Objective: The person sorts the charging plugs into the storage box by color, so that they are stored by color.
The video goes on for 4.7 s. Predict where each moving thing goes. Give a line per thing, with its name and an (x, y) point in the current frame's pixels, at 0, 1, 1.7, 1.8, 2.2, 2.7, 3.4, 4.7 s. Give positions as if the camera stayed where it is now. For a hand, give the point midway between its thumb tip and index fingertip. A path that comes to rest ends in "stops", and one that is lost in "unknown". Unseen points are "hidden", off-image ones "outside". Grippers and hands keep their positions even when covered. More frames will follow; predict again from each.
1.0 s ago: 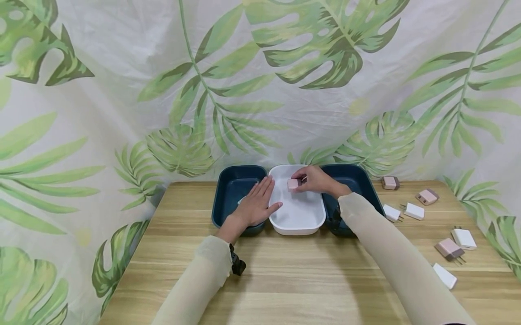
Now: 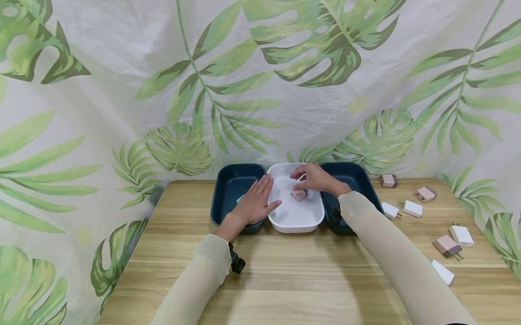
right hand: (282, 183) (289, 186) (303, 189) (305, 189) (314, 192) (330, 198) (349, 206) (394, 219)

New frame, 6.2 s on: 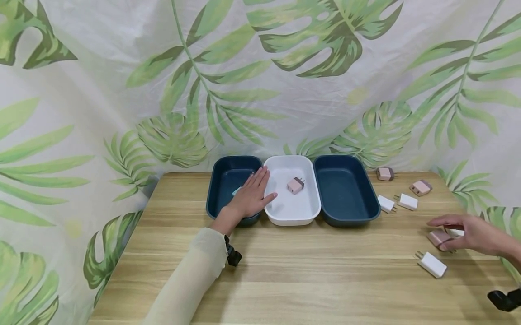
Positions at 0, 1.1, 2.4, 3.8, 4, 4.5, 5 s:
pink charging plug: (440, 238) (439, 239) (436, 235) (407, 209) (399, 207) (377, 202) (355, 197)
right hand: (421, 235) (422, 240) (420, 234) (393, 211) (385, 209) (362, 204) (340, 199)

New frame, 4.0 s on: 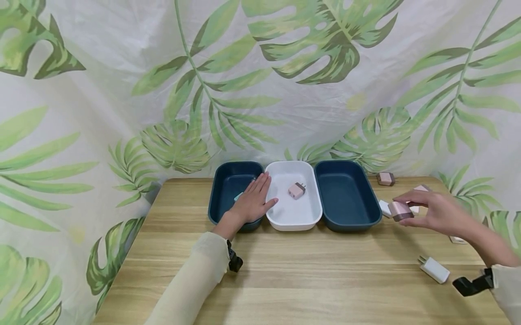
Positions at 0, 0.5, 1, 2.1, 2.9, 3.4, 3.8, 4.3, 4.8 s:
pink charging plug: (400, 210) (377, 206) (356, 201) (323, 195) (308, 196) (303, 196) (301, 197) (298, 205) (298, 205)
right hand: (386, 213) (363, 208) (341, 203) (308, 199) (293, 198) stops

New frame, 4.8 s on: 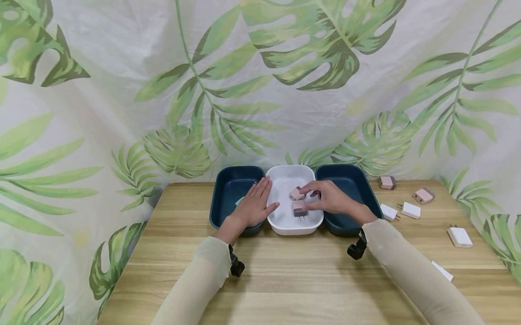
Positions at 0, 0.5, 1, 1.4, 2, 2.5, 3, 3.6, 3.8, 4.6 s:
right hand: (291, 200) (300, 198) (316, 192) (328, 190) (350, 185) (366, 181) (370, 183) stops

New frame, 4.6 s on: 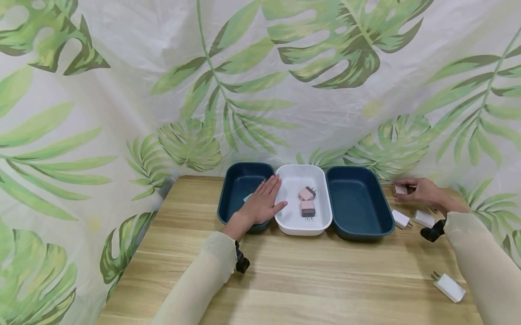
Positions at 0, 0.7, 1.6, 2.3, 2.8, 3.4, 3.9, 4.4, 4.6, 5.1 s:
pink charging plug: (402, 190) (404, 196) (407, 198) (406, 190) (394, 186) (377, 185) (359, 184) (345, 183) (340, 181) (331, 178)
right hand: (382, 190) (384, 197) (388, 199) (387, 191) (376, 186) (359, 184) (343, 183) (330, 182) (325, 181) (314, 179)

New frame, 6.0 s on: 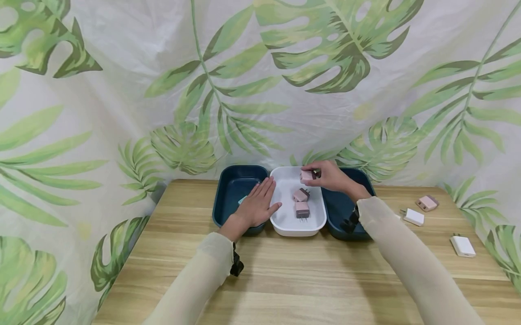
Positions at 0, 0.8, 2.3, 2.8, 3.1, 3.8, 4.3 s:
pink charging plug: (308, 175) (297, 178) (287, 185) stops
right hand: (292, 177) (282, 179) (282, 181) (284, 182) (288, 183) (303, 182) (322, 183)

